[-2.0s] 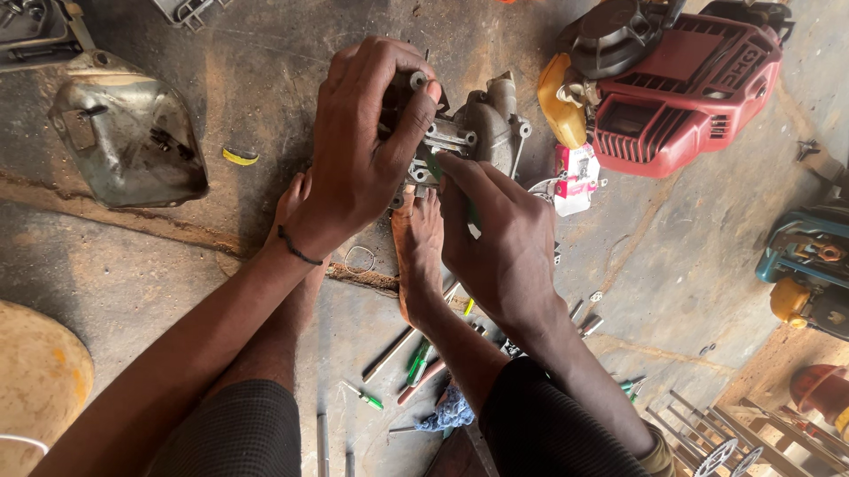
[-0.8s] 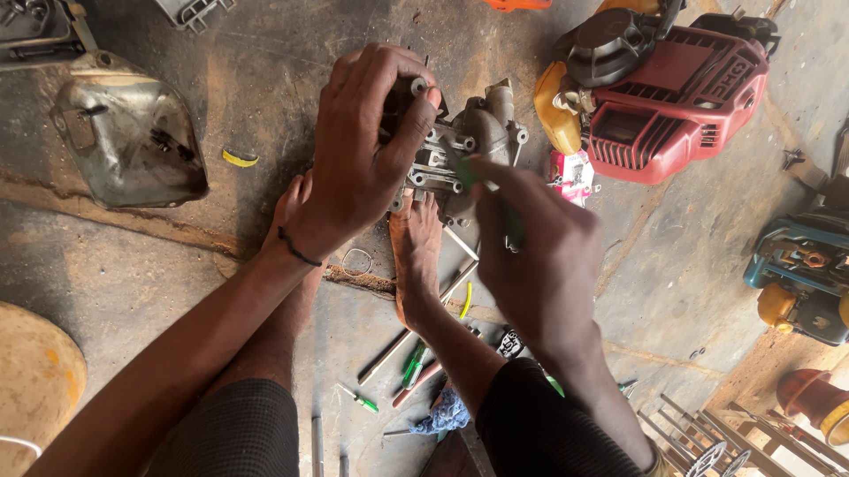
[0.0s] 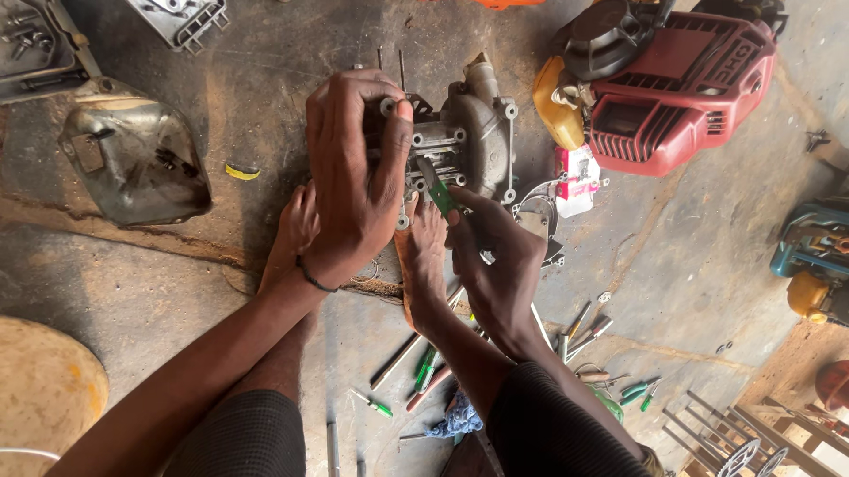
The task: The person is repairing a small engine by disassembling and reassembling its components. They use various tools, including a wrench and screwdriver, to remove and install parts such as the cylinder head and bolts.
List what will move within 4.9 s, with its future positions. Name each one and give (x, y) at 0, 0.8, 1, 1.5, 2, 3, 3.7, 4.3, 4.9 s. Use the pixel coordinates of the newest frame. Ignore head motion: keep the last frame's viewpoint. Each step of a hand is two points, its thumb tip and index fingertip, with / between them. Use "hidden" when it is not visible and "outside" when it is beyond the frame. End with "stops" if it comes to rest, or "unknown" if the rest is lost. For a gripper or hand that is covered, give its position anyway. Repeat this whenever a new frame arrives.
green utility knife: (442, 197) (455, 201) (457, 192) (450, 186) (440, 182) (438, 194) (488, 195) (500, 180) (488, 166)
left hand: (403, 109)/(392, 101) (410, 113)/(397, 108) (408, 112)/(396, 109) (405, 116)/(395, 105) (389, 111)/(388, 106) (387, 113)/(394, 115) (408, 133)/(395, 110) stops
right hand: (455, 216)/(457, 191) (477, 195)/(457, 195) (476, 182)/(457, 185) (468, 174)/(451, 181) (452, 170)/(441, 169) (444, 193)/(429, 186) (504, 209)/(494, 183) (509, 190)/(478, 165) (500, 189)/(471, 168)

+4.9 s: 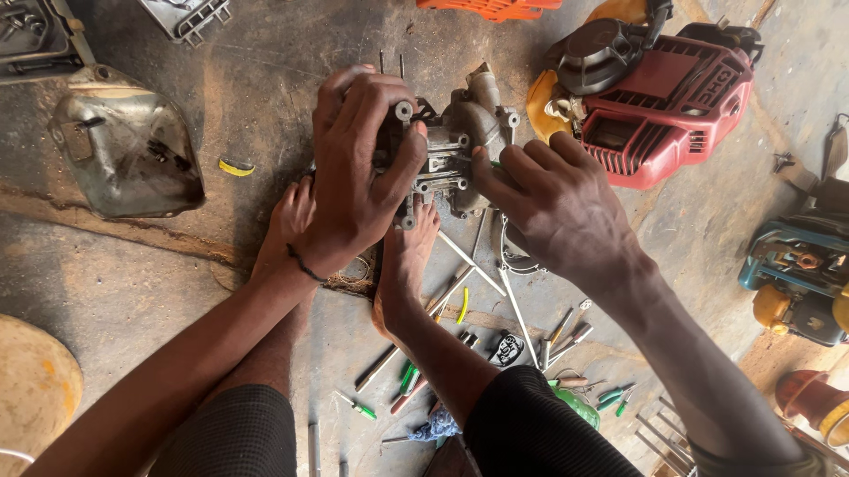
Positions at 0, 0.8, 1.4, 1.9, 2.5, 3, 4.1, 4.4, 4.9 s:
green utility knife: (494, 167) (478, 168) (469, 177) (470, 186) (476, 199) (475, 173) (486, 179) (491, 179) (515, 167)
right hand: (503, 189)/(478, 168) (522, 205)/(477, 165) (500, 209)/(474, 172) (493, 216)/(478, 179) (484, 208)/(476, 188) (490, 184)/(473, 170) (493, 187)/(471, 179) (495, 182)/(476, 175) (515, 177)/(491, 172)

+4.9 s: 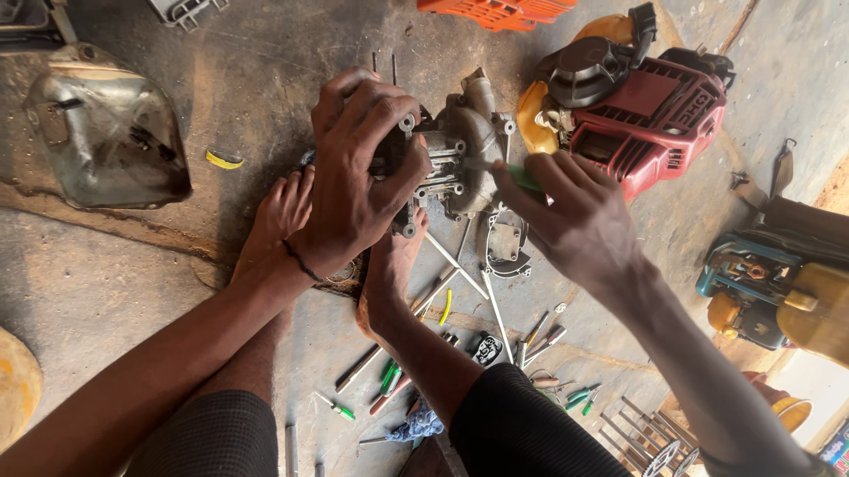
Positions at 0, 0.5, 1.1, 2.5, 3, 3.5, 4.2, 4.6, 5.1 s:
grey metal engine block: (435, 159) (434, 157) (435, 154) (447, 162) (454, 165) (428, 128) (390, 113) (382, 124) (414, 151)
green utility knife: (519, 175) (510, 191) (496, 177) (557, 121) (520, 164) (474, 145) (429, 138) (450, 140) (461, 159)
left hand: (421, 142)/(414, 108) (422, 140)/(414, 105) (423, 139)/(415, 106) (423, 134)/(421, 108) (426, 140)/(440, 113) (387, 185)/(409, 182) (413, 193)/(420, 185) (351, 173)/(357, 157) (377, 197)/(394, 173)
right hand: (517, 185)/(496, 178) (525, 213)/(483, 181) (492, 184)/(481, 180) (542, 120)/(543, 101) (485, 185)/(508, 168) (449, 159)/(470, 157) (429, 147)/(434, 147) (414, 154)/(440, 148) (428, 163)/(457, 154)

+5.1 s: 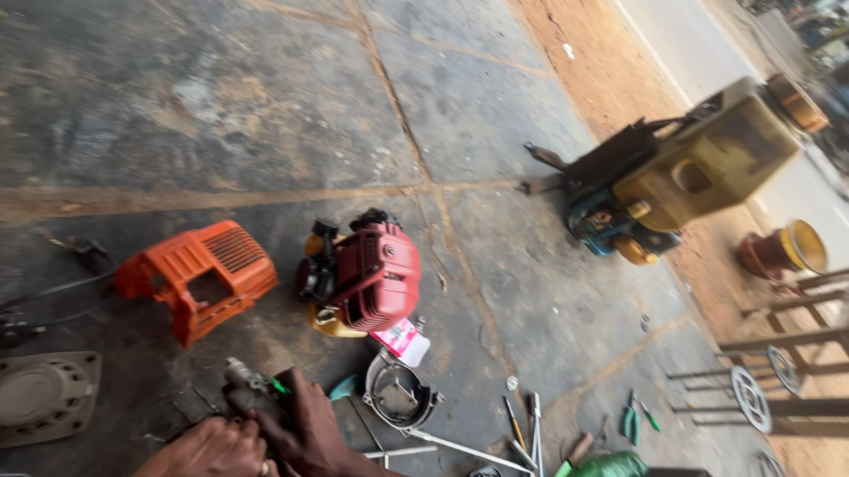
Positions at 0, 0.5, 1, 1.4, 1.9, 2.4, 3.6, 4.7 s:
grey metal engine block: (249, 413) (252, 412) (259, 390) (237, 416) (235, 411) (234, 409) (222, 414) (214, 409)
green utility knife: (279, 387) (285, 388) (294, 365) (289, 362) (285, 355) (286, 356) (290, 416) (303, 410)
left hand: (258, 464)/(263, 433) outside/(239, 459) (241, 437)/(252, 429) (239, 415)/(232, 425) (235, 411)/(242, 411) (248, 410)/(239, 396) (192, 390)/(197, 389) (170, 400)/(181, 399)
right hand: (254, 417)/(275, 385) (258, 418)/(281, 386) (279, 395)/(297, 352) (265, 382)/(283, 364) (262, 376)/(279, 359) (256, 376)/(274, 360) (286, 424)/(291, 429) (299, 419)/(301, 432)

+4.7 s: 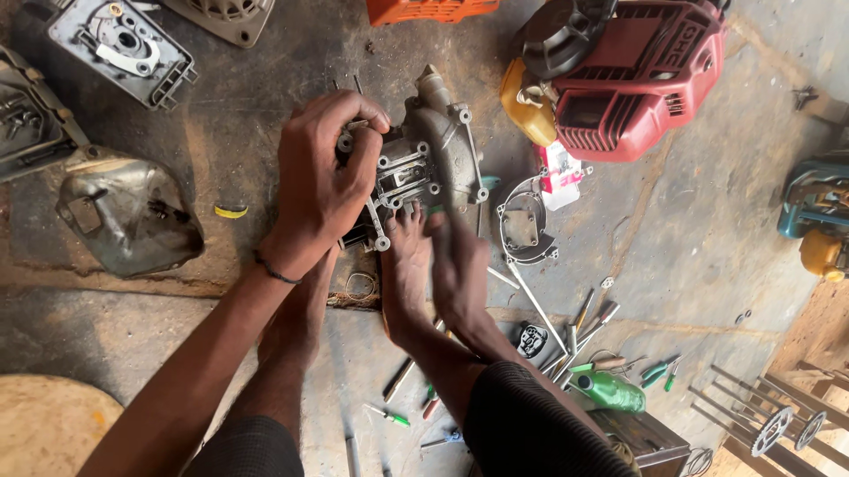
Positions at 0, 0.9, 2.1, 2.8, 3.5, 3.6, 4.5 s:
grey metal engine block: (402, 170) (400, 166) (398, 169) (405, 166) (397, 182) (397, 195) (385, 188)
green utility knife: (446, 219) hidden (456, 219) (451, 192) (440, 241) (422, 259) (477, 221)
left hand: (365, 124)/(375, 131) (361, 123)/(374, 130) (362, 126)/(374, 133) (348, 141)/(362, 140) (382, 175)/(356, 127) (419, 186)/(412, 111) (379, 147)/(333, 116)
right hand: (441, 227)/(428, 235) (429, 215)/(425, 228) (452, 220)/(448, 233) (457, 203)/(454, 203) (438, 238)/(426, 227) (415, 267)/(409, 254) (473, 223)/(454, 207)

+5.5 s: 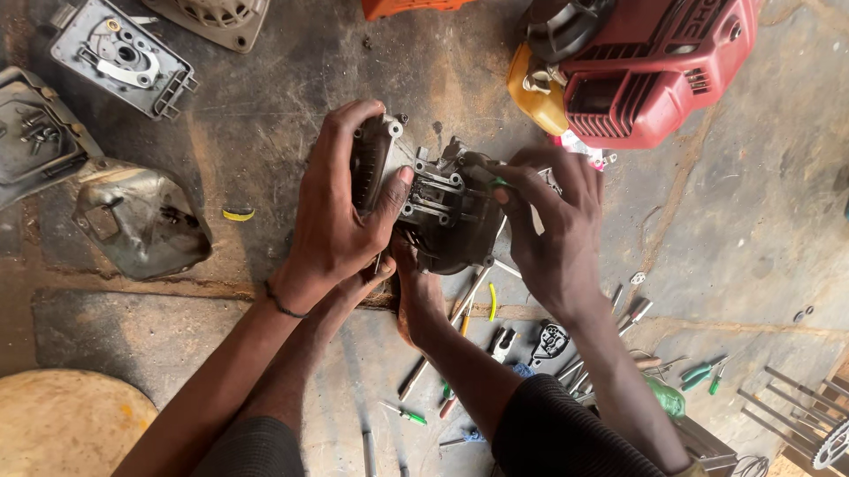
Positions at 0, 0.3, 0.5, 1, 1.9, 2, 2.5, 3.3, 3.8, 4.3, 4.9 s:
grey metal engine block: (430, 193) (417, 195) (415, 193) (406, 194) (406, 196) stops
green utility knife: (496, 180) hidden hidden hidden (454, 200) (454, 199) (456, 198) (457, 204) (459, 197) (453, 205) (455, 212)
left hand: (407, 169)/(376, 116) (388, 166)/(373, 107) (384, 167)/(367, 111) (382, 168)/(365, 109) (379, 169)/(362, 118) stops
right hand: (498, 190)/(496, 169) (451, 207)/(450, 193) (437, 194)/(440, 185) (433, 199)/(435, 197) (436, 190)/(435, 185) (432, 189)/(433, 185) (436, 190)/(434, 176) (428, 202)/(432, 190) (435, 192)/(437, 183) (428, 205)/(428, 197) (423, 208)/(433, 208)

